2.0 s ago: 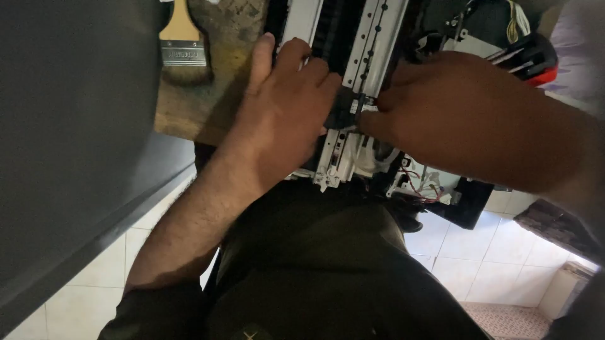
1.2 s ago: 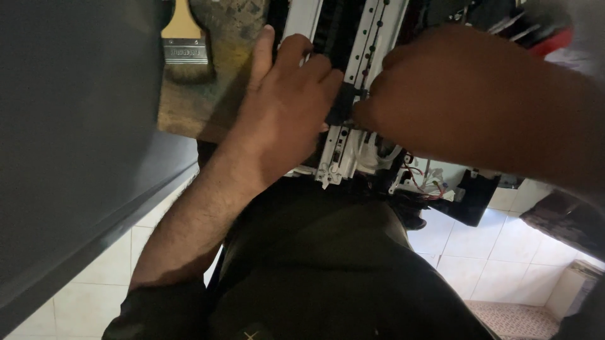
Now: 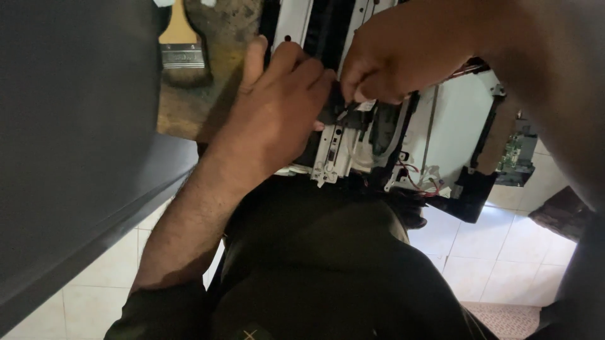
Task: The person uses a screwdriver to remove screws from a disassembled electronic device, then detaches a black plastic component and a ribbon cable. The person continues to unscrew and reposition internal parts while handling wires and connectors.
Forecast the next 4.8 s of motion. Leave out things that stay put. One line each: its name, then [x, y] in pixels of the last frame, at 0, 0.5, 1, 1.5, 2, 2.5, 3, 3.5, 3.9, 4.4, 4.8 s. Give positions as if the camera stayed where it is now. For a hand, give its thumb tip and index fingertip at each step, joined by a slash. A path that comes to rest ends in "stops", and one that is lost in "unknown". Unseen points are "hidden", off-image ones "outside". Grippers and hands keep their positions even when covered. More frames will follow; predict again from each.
black and red screwdriver: [454, 72] [459, 66] [390, 114] [384, 112] [386, 108] [400, 91] [388, 91] [385, 92] [391, 92] [504, 98] [392, 94]
left hand: [318, 124]/[331, 79] [317, 130]/[329, 90] [325, 126]/[326, 88] [324, 127]/[323, 93] [322, 129]/[337, 77] [328, 128]/[340, 74] [335, 130]/[339, 72] [331, 131]/[339, 70] [328, 131]/[337, 73] [329, 134]/[337, 75] [334, 129]/[339, 73]
right hand: [355, 94]/[371, 111] [356, 96]/[391, 111] [411, 119]/[392, 113] [401, 116]/[375, 107] [403, 108]/[375, 100] [405, 100]/[387, 82] [393, 99]/[378, 91] [392, 100]/[379, 98] [395, 98]/[377, 90] [389, 97]/[386, 96] [387, 95]/[371, 94]

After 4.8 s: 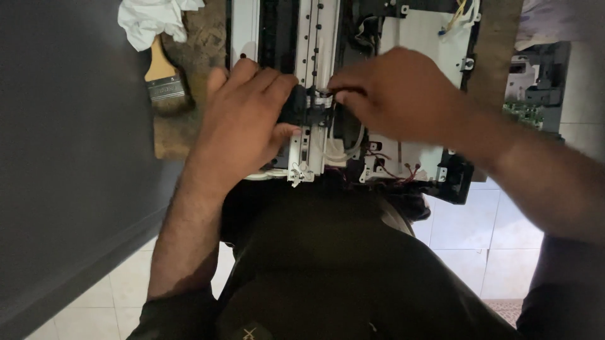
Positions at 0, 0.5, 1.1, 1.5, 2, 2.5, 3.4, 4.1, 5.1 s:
black and red screwdriver: [346, 92] [344, 91] [348, 89] [336, 93] [533, 73] [575, 178] [551, 169] [550, 172] [531, 175]
black plastic cover: [302, 107] [302, 107] [302, 107] [301, 108] [306, 111] [413, 146] [411, 113] [411, 113] [415, 106]
thin gray plastic strip: [400, 154] [400, 154] [400, 154] [400, 154] [400, 154] [400, 154] [402, 42] [392, 44] [409, 49]
left hand: [300, 134]/[292, 82] [299, 133]/[294, 79] [305, 137]/[293, 82] [304, 136]/[298, 84] [316, 139]/[327, 75] [390, 121]/[435, 108] [373, 11]/outside outside [383, 131]/[383, 144]
right hand: [338, 94]/[328, 95] [343, 96]/[329, 92] [348, 91]/[337, 95] [351, 93]/[339, 98] [479, 61]/[470, 37] [602, 205]/outside outside outside [589, 141]/[586, 134]

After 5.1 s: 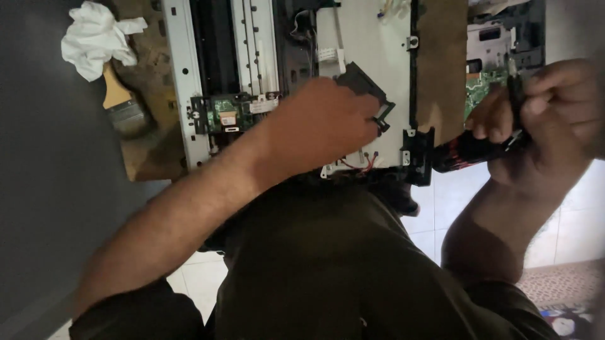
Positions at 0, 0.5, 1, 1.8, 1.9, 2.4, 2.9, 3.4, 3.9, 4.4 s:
black and red screwdriver: [487, 146] [484, 148] [487, 147] [492, 148] [495, 148] [493, 147] [493, 145] [493, 149] [476, 119] [412, 66]
black plastic cover: [364, 92] [362, 89] [374, 73] [411, 110] [410, 107] [387, 93] [365, 78] [386, 98] [386, 98] [381, 100]
thin gray plastic strip: [338, 33] [338, 33] [338, 33] [338, 33] [338, 33] [338, 33] [338, 33] [361, 62] [358, 69] [353, 71]
left hand: [341, 121]/[341, 134] [354, 135]/[348, 149] [381, 126]/[365, 130] [399, 109]/[405, 120] [389, 110]/[406, 115] [401, 117]/[398, 122] [397, 116]/[403, 124] [329, 40]/[357, 41] outside/[319, 35] [321, 10]/[328, 37]
right hand: [536, 103]/[535, 96] [532, 105]/[529, 97] [527, 104]/[527, 97] [524, 105]/[518, 103] [524, 107]/[522, 100] [513, 108]/[508, 104] [512, 104]/[506, 101] [506, 102]/[493, 96] [411, 145]/[438, 83] [386, 128]/[401, 86]

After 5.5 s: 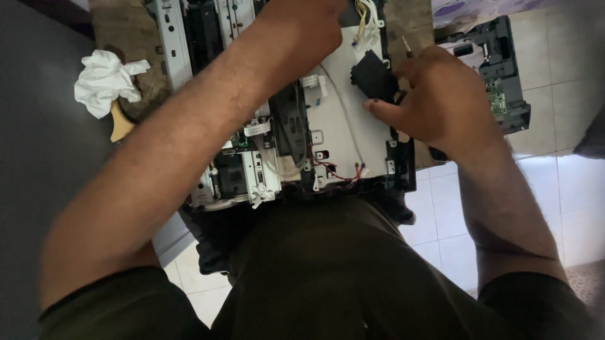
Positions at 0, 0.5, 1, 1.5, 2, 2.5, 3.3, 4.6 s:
black and red screwdriver: [416, 71] [440, 159] [419, 163] [455, 153] [463, 143] [418, 91] [354, 36] [369, 38]
black plastic cover: [375, 79] [362, 84] [350, 90] stops
thin gray plastic strip: [336, 90] [338, 103] [352, 104] [343, 111] [337, 108] [318, 108] stops
left hand: [296, 30]/[301, 36] [291, 54]/[310, 59] [307, 53]/[320, 61] [326, 68]/[339, 73] [320, 31]/[329, 36] [345, 185]/[354, 170] [393, 235]/[406, 174] [373, 227]/[373, 160]
right hand: [369, 105]/[404, 95] [376, 95]/[397, 118] [376, 198]/[384, 159] [420, 159]/[418, 145] [429, 140]/[427, 128] [389, 79]/[396, 86] [345, 30]/[355, 23] [361, 35]/[376, 47]

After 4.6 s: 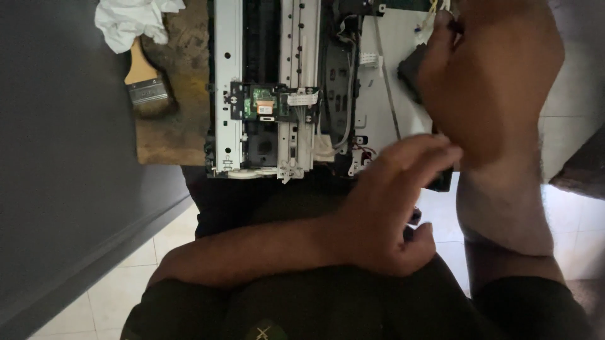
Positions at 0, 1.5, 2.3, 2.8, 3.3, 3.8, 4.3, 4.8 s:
black and red screwdriver: [456, 26] [348, 72] hidden hidden [321, 66] [418, 64] [415, 53] [424, 54]
thin gray plastic strip: [389, 90] [413, 126] stops
left hand: [425, 223]/[452, 154] [341, 137]/[301, 140] [312, 122]/[306, 131] [317, 118]/[309, 125] [317, 116]/[307, 123] [323, 116]/[305, 124] [312, 110]/[313, 113] [314, 110]/[314, 112]
right hand: [446, 22]/[462, 38] [345, 80]/[336, 83] [355, 63]/[350, 77] [358, 54]/[329, 71] [345, 84]/[341, 92] [333, 83]/[333, 94] [334, 86]/[332, 92] [343, 86]/[334, 84]

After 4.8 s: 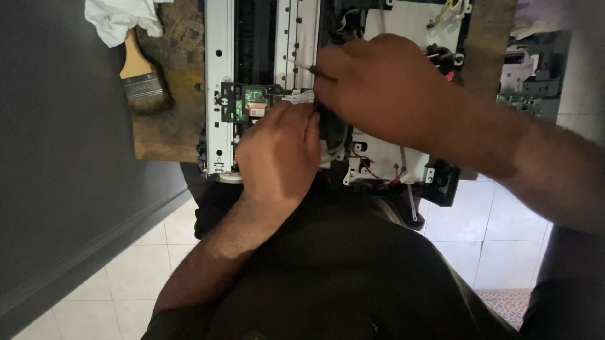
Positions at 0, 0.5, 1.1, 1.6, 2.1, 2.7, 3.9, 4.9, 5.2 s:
black and red screwdriver: [435, 59] [311, 60] [317, 46] [345, 83] hidden hidden hidden [313, 54] [321, 56]
left hand: [311, 116]/[311, 118] [314, 118]/[312, 118] [331, 137]/[314, 115] [319, 125]/[310, 103] [323, 128]/[302, 100] [337, 147]/[307, 139] [325, 119]/[310, 122] [324, 120]/[309, 121] [321, 125]/[309, 123]
right hand: [344, 90]/[334, 88] [326, 91]/[337, 88] [367, 79]/[326, 61] [378, 72]/[339, 81] [353, 84]/[348, 97] [356, 90]/[372, 100] [360, 86]/[324, 95] [325, 79]/[352, 87] [332, 90]/[350, 94]

